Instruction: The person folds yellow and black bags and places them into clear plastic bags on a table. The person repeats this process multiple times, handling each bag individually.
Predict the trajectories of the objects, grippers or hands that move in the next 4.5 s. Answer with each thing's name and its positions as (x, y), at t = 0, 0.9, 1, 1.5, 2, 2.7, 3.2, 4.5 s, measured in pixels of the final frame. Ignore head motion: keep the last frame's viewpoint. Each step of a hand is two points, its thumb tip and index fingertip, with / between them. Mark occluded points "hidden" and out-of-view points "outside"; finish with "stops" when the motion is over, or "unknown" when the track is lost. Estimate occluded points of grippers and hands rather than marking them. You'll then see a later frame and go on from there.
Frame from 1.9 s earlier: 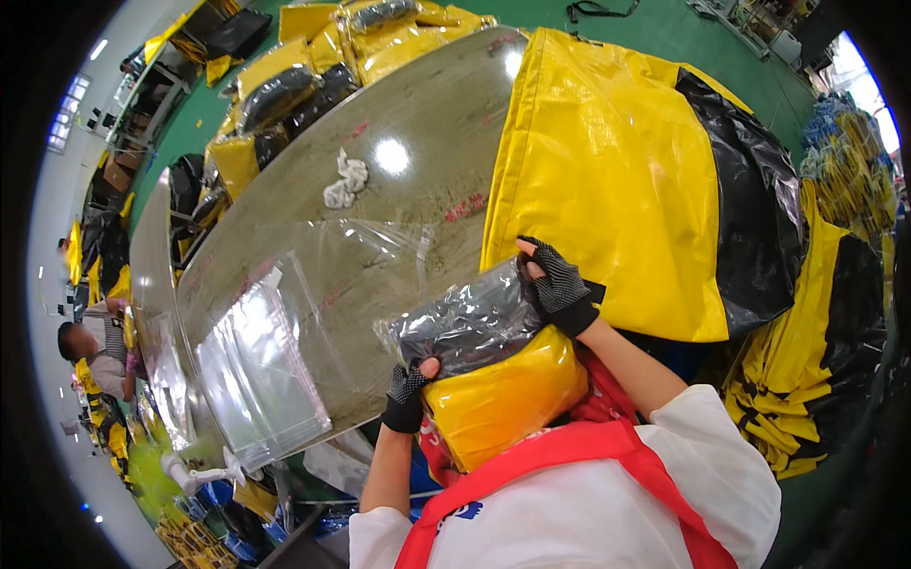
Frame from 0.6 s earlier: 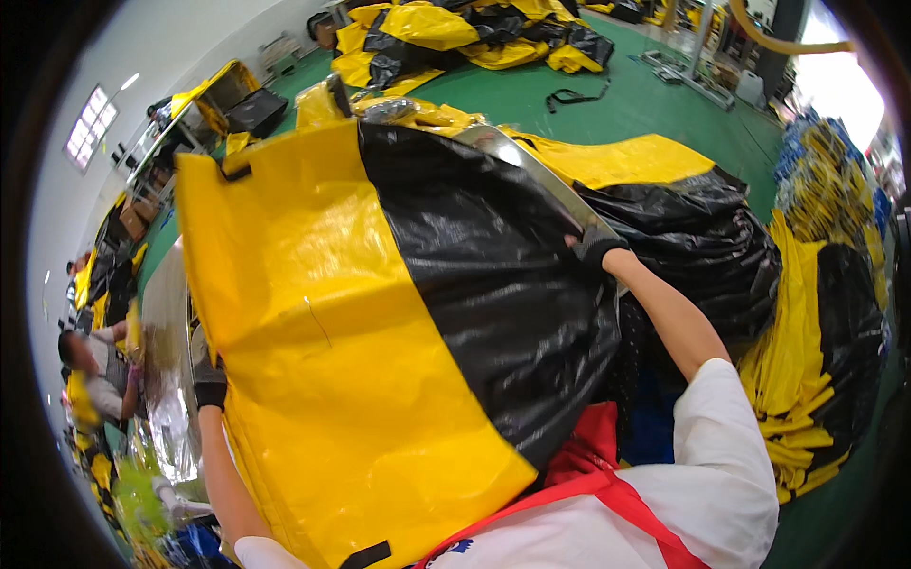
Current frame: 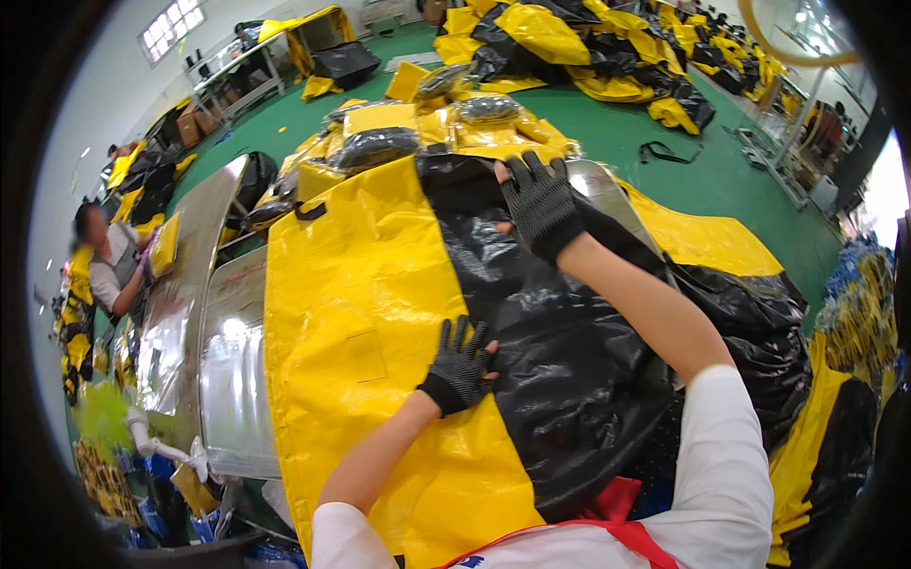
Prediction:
yellow and black bag: (448, 349) (471, 418) (475, 419) (475, 404) (492, 406) (487, 408) (504, 402) (471, 401)
left hand: (502, 380)/(500, 344) (276, 405)/(263, 382) (230, 412)/(217, 396) (454, 445)/(447, 393) (474, 422)/(486, 378) (291, 451)/(278, 435) (314, 412)/(294, 400) (544, 385)/(552, 351)
right hand: (512, 223)/(515, 168) (622, 401)/(617, 384) (614, 403)/(611, 386) (611, 383)/(613, 341) (591, 464)/(585, 453) (564, 342)/(570, 336) (577, 345)/(598, 343) (550, 418)/(543, 391)

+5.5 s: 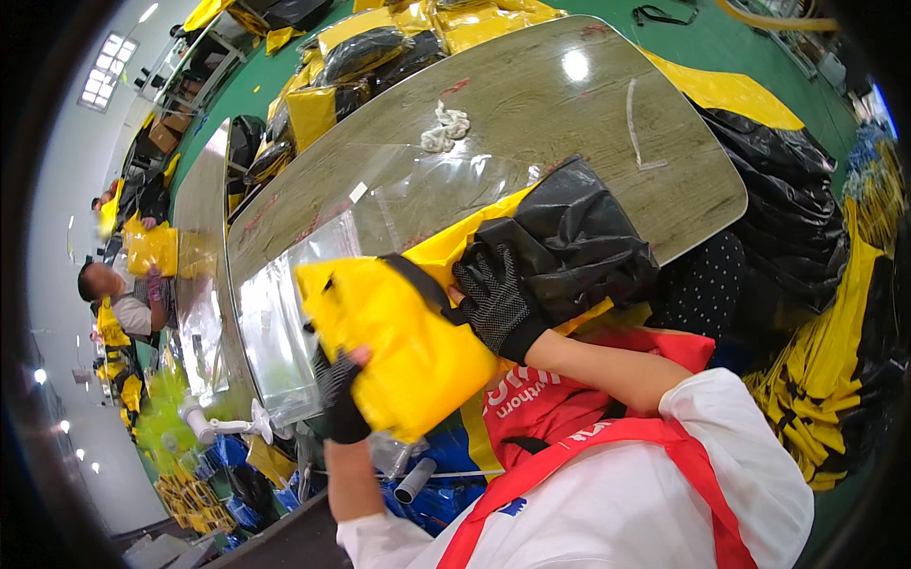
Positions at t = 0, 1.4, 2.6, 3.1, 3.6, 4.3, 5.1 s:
yellow and black bag: (470, 292) (640, 193) (600, 244) (529, 346) (530, 349) (530, 346) (564, 349)
clear plastic bag: (420, 196) (420, 196) (430, 231) (424, 220) (445, 200) (472, 206) (506, 219)
left hand: (372, 352)/(359, 314) (538, 219)/(552, 205) (464, 253)/(460, 231) (484, 330)/(480, 287) (475, 344)/(452, 306) (470, 348)/(433, 324) (522, 401)/(516, 383)
right hand: (460, 311)/(458, 270) (671, 226)/(666, 212) (662, 234)/(642, 216) (585, 277)/(573, 265) (568, 242)/(569, 247) (566, 286)/(559, 269) (631, 356)/(621, 338)

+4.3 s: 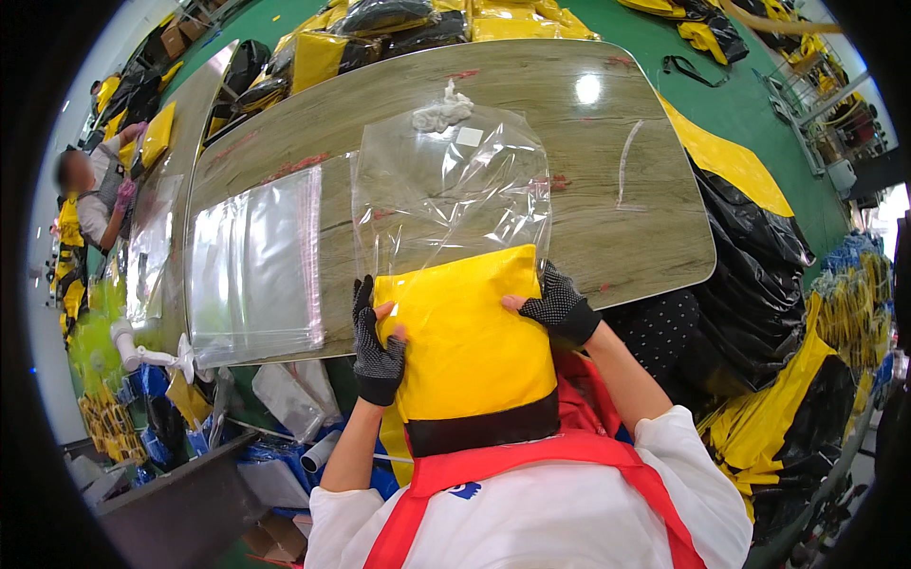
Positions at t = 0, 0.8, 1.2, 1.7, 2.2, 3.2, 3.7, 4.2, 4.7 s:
yellow and black bag: (467, 349) (499, 360) (501, 357) (500, 346) (487, 363) (446, 261) (535, 246) (538, 263) (495, 346)
clear plastic bag: (453, 199) (480, 219) (483, 226) (481, 264) (463, 288) (423, 251) (556, 254) (562, 272) (495, 322)
left hand: (408, 333)/(378, 300) (445, 399)/(444, 379) (429, 334)/(433, 318) (411, 366)/(441, 354) (440, 376)/(433, 351) (487, 385)/(486, 363) (479, 293)/(453, 213) (216, 288)/(272, 237) (374, 184)/(405, 180)
right hand: (519, 300)/(517, 282) (562, 385)/(557, 365) (563, 325)/(560, 313) (585, 377)/(586, 371) (548, 375)/(543, 364) (582, 340)/(598, 277) (630, 299)/(707, 209) (744, 230)/(716, 218) (532, 162)/(529, 151)

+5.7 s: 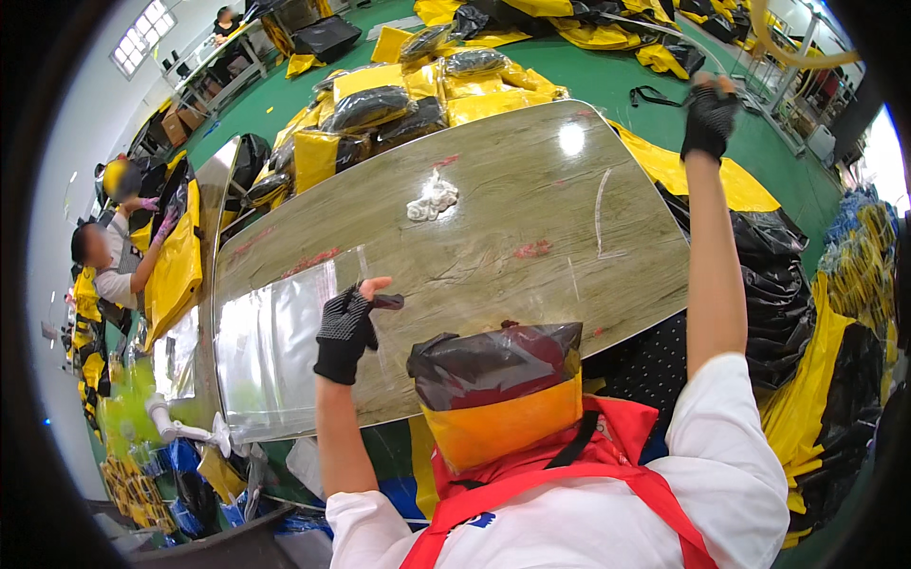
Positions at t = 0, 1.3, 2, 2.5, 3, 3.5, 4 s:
yellow and black bag: (498, 391) (434, 301) (443, 78) stops
clear plastic bag: (498, 384) (434, 296) (443, 78) stops
yellow and black bag: (740, 213) (746, 209) (725, 264) (633, 276) (547, 271) (509, 254) (492, 258)
left hand: (367, 283)/(387, 284) (362, 254)/(383, 243) (493, 131)/(525, 166) (372, 226)/(368, 214) (336, 330)/(327, 323) (537, 280)/(538, 241) (595, 261)/(589, 221)
right hand: (591, 121)/(598, 114) (670, 194)/(679, 182) (642, 424)/(633, 399) (685, 321)/(693, 296) (650, 150)/(672, 133) (626, 213)/(622, 209) (634, 220)/(635, 221)

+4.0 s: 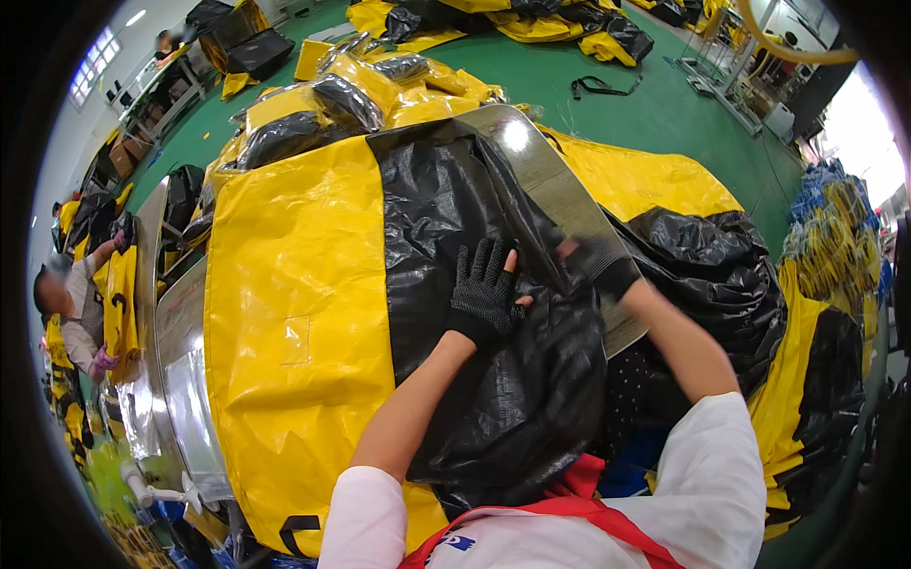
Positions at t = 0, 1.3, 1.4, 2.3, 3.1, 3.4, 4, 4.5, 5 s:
yellow and black bag: (391, 327) (382, 430) (393, 445) (447, 420) (415, 389) (407, 373) (452, 389) (475, 361) (464, 369)
left hand: (528, 297)/(519, 251) (490, 331)/(487, 288) (488, 343)/(490, 302) (352, 395)/(327, 348) (407, 440)/(417, 402) (233, 440)/(213, 427) (383, 382)/(366, 342) (461, 365)/(441, 323) (548, 324)/(534, 280)
right hand: (573, 244)/(577, 243) (590, 409)/(571, 397) (581, 419)/(565, 405) (578, 280)/(583, 235) (505, 304)/(508, 277) (509, 299)/(531, 289) (519, 311)/(545, 297) (598, 290)/(605, 270) (635, 289)/(641, 271)

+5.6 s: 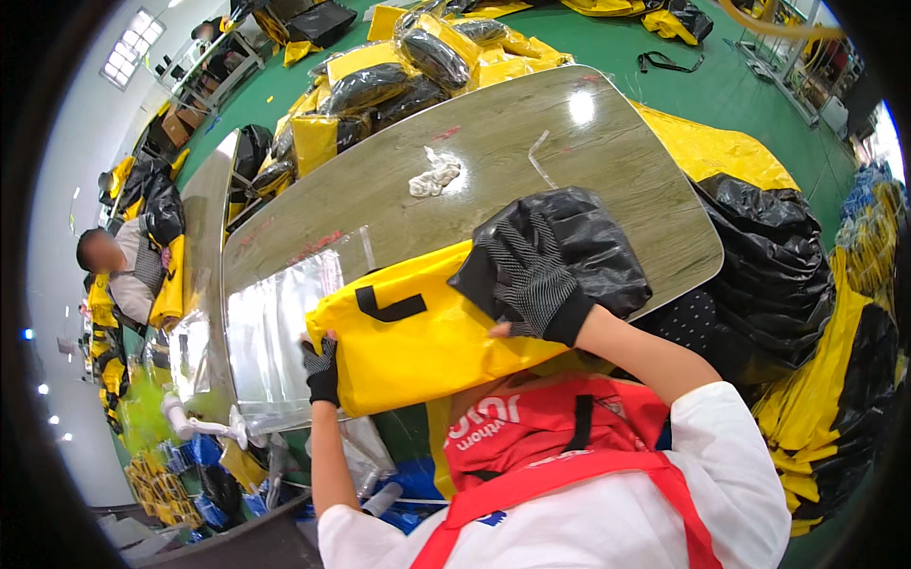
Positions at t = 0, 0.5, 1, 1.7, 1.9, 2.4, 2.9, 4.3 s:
yellow and black bag: (470, 306) (510, 293) (552, 279) (605, 327) (566, 248) (579, 252) (576, 259) (480, 408)
clear plastic bag: (282, 341) (282, 341) (282, 341) (282, 341) (282, 341) (282, 341) (291, 346) (391, 306)
left hand: (325, 329)/(309, 322) (446, 278)/(432, 246) (593, 240)/(587, 203) (529, 288)/(546, 258) (536, 287)/(510, 275) (417, 211)/(405, 201) (331, 331)/(321, 313) (427, 378)/(438, 358)
right hand: (505, 328)/(492, 274) (476, 319)/(473, 288) (558, 356)/(552, 346) (644, 289)/(641, 270) (628, 276)/(622, 256) (635, 282)/(624, 260) (639, 279)/(624, 260) (539, 284)/(533, 294)

